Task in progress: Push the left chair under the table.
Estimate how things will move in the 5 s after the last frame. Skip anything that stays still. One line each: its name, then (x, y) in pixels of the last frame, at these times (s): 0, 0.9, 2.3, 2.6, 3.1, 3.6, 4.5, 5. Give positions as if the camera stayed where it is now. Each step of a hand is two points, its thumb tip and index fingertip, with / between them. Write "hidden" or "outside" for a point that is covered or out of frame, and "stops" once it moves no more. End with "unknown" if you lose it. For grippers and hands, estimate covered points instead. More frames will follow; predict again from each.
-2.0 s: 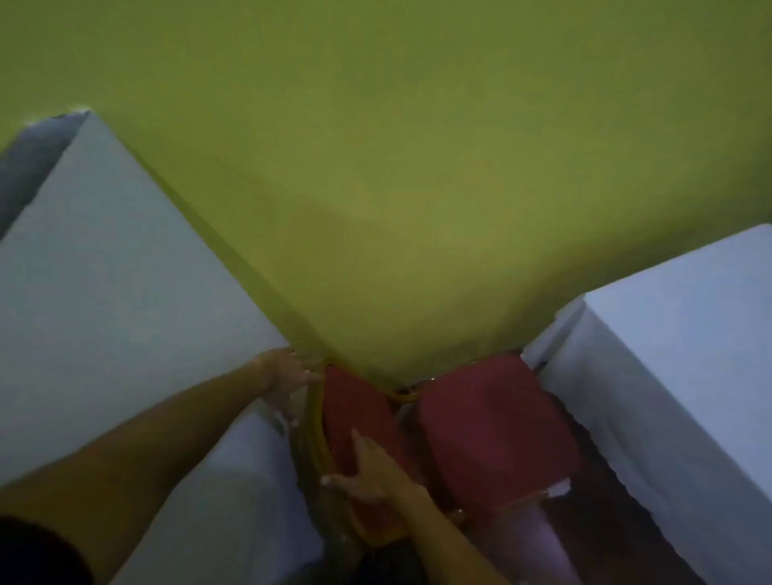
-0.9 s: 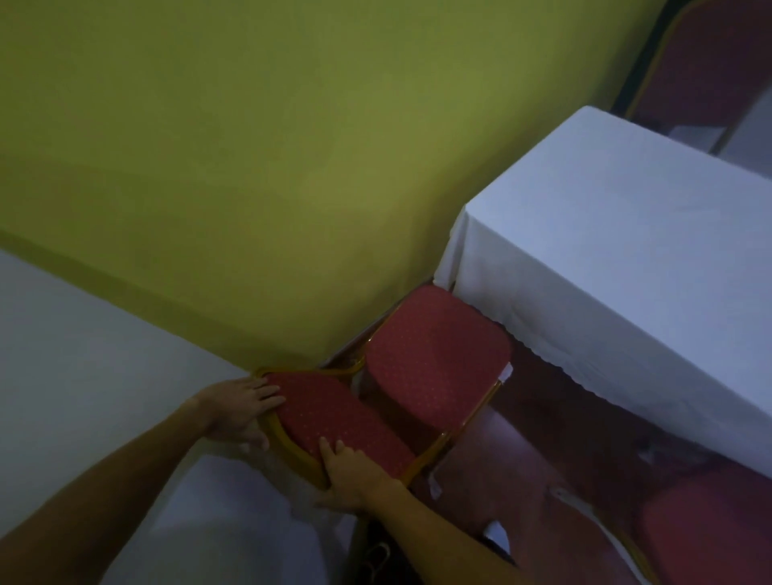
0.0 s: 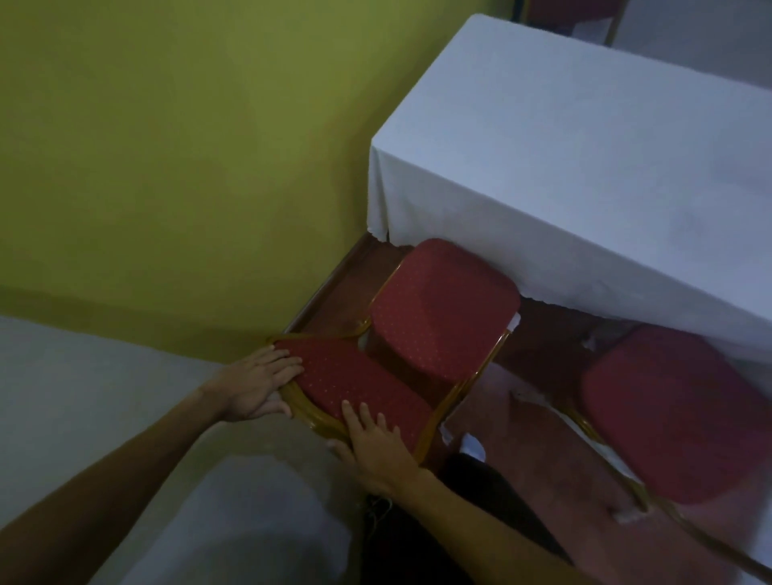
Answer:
red padded chair with gold frame: (428, 332) (434, 327) (429, 318) stops
left hand: (295, 407)/(290, 374) (318, 404)/(323, 362) (348, 410)/(364, 359) (459, 445)/(455, 384) (688, 539)/(637, 450) outside/(767, 429) outside outside
right hand: (327, 440)/(345, 400) (352, 430)/(370, 391) (384, 431)/(409, 382) (507, 491)/(518, 430) outside/(721, 521) outside outside outside

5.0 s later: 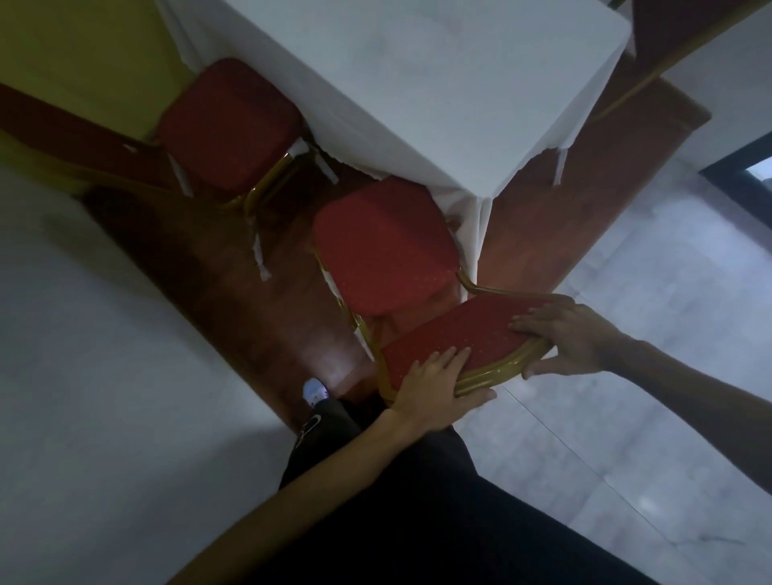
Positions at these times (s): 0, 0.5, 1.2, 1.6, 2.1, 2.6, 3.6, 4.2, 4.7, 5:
red padded chair with gold frame: (401, 271) (376, 278) (348, 276) (336, 271) (313, 259) (310, 245) (306, 237) stops
left hand: (494, 387)/(465, 347) (385, 414)/(374, 370) (264, 408)/(265, 371) (181, 374)/(201, 338) (95, 306)/(140, 269) (88, 273)/(130, 241) (86, 256)/(130, 223) (97, 261)/(140, 224) (214, 233)/(227, 201) (352, 207)/(333, 184)
right hand: (518, 371)/(511, 326) (417, 407)/(436, 364) (333, 409)/(327, 363) (240, 398)/(264, 350) (145, 348)/(191, 325) (135, 313)/(185, 299) (118, 295)/(185, 278) (141, 296)/(196, 269) (288, 260)/(315, 235) (422, 201)/(434, 182)

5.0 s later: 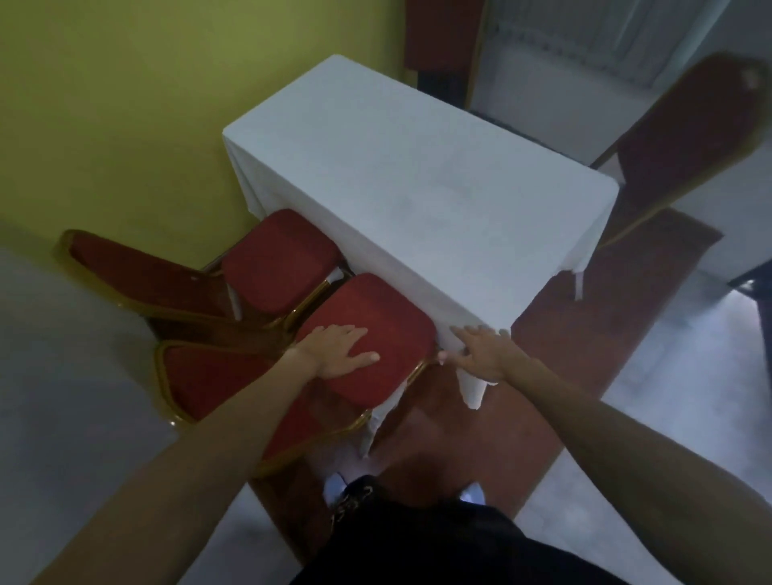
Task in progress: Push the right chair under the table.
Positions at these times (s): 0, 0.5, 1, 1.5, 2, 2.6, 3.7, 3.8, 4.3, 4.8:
red padded chair with gold frame: (645, 175) (645, 175) (645, 175) (645, 175) (645, 175) (629, 136) (660, 100) (660, 99) (642, 89) (627, 85)
left hand: (379, 355)/(363, 328) (517, 271)/(489, 251) (579, 208)/(550, 195) (653, 151)/(615, 145) (735, 101)/(669, 116) outside/(709, 113) outside/(726, 78) (771, 42)/(724, 74) (740, 35)/(696, 61) (730, 29)/(683, 65)
right hand: (441, 349)/(453, 324) (566, 268)/(565, 248) (633, 190)/(630, 176) (687, 136)/(668, 127) (746, 85)/(704, 83) outside/(716, 89) (768, 28)/(717, 49) (762, 26)/(711, 46) (734, 15)/(680, 37) (721, 15)/(667, 49)

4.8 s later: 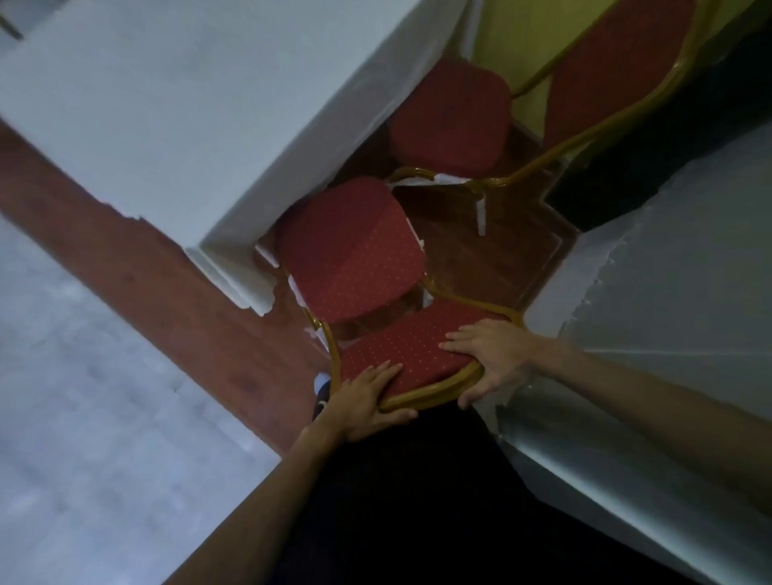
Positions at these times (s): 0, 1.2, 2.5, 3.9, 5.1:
red padded chair with gold frame: (368, 275) (389, 274) (391, 252) (385, 259) (385, 259)
left hand: (414, 411)/(399, 361) (503, 388)/(452, 354) (541, 315)/(480, 296) (586, 164)/(534, 156) (711, 30)/(662, 33)
right hand: (459, 404)/(438, 340) (558, 331)/(517, 312) (572, 257)/(534, 244) (616, 122)/(565, 118) outside

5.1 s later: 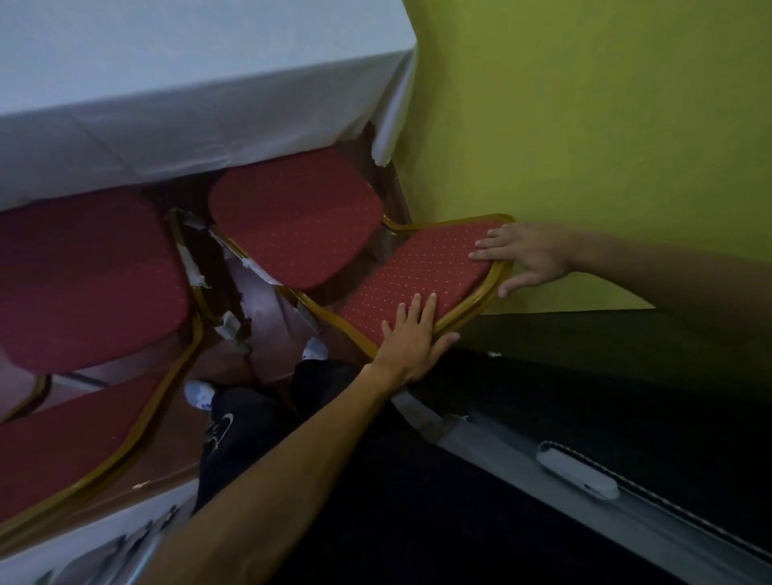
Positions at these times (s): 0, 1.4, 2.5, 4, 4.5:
left hand: (457, 332)/(434, 293) (395, 389)/(388, 342) (384, 395)/(379, 348) (292, 401)/(292, 344) outside
right hand: (497, 292)/(474, 253) (440, 367)/(467, 318) (424, 385)/(453, 335) (344, 398)/(355, 334) (45, 471)/(74, 390)

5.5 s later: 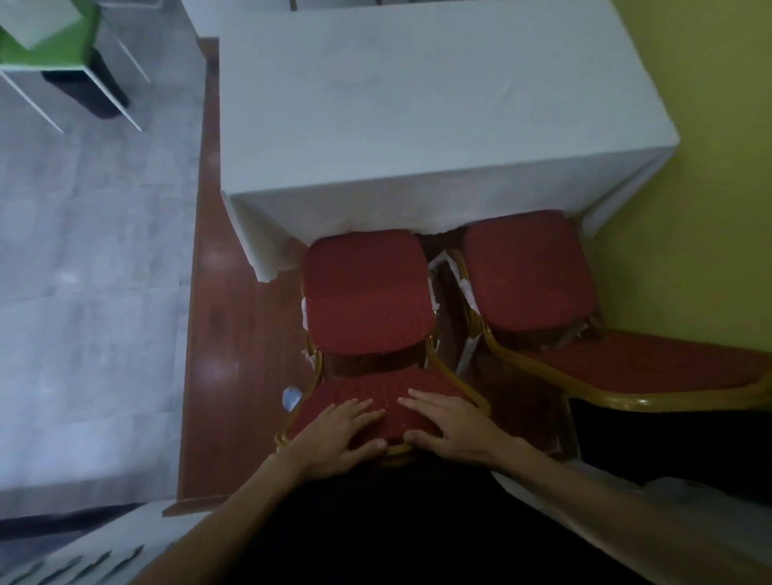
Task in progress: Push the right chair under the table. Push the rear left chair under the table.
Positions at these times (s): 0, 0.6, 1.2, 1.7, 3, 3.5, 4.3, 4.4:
left hand: (384, 441)/(382, 405) (315, 437)/(337, 411) (246, 313)/(283, 280) (172, 133)/(203, 110) outside outside outside outside
right hand: (405, 430)/(402, 394) (358, 430)/(381, 407) (300, 306)/(339, 295) (219, 129)/(264, 129) outside outside outside outside

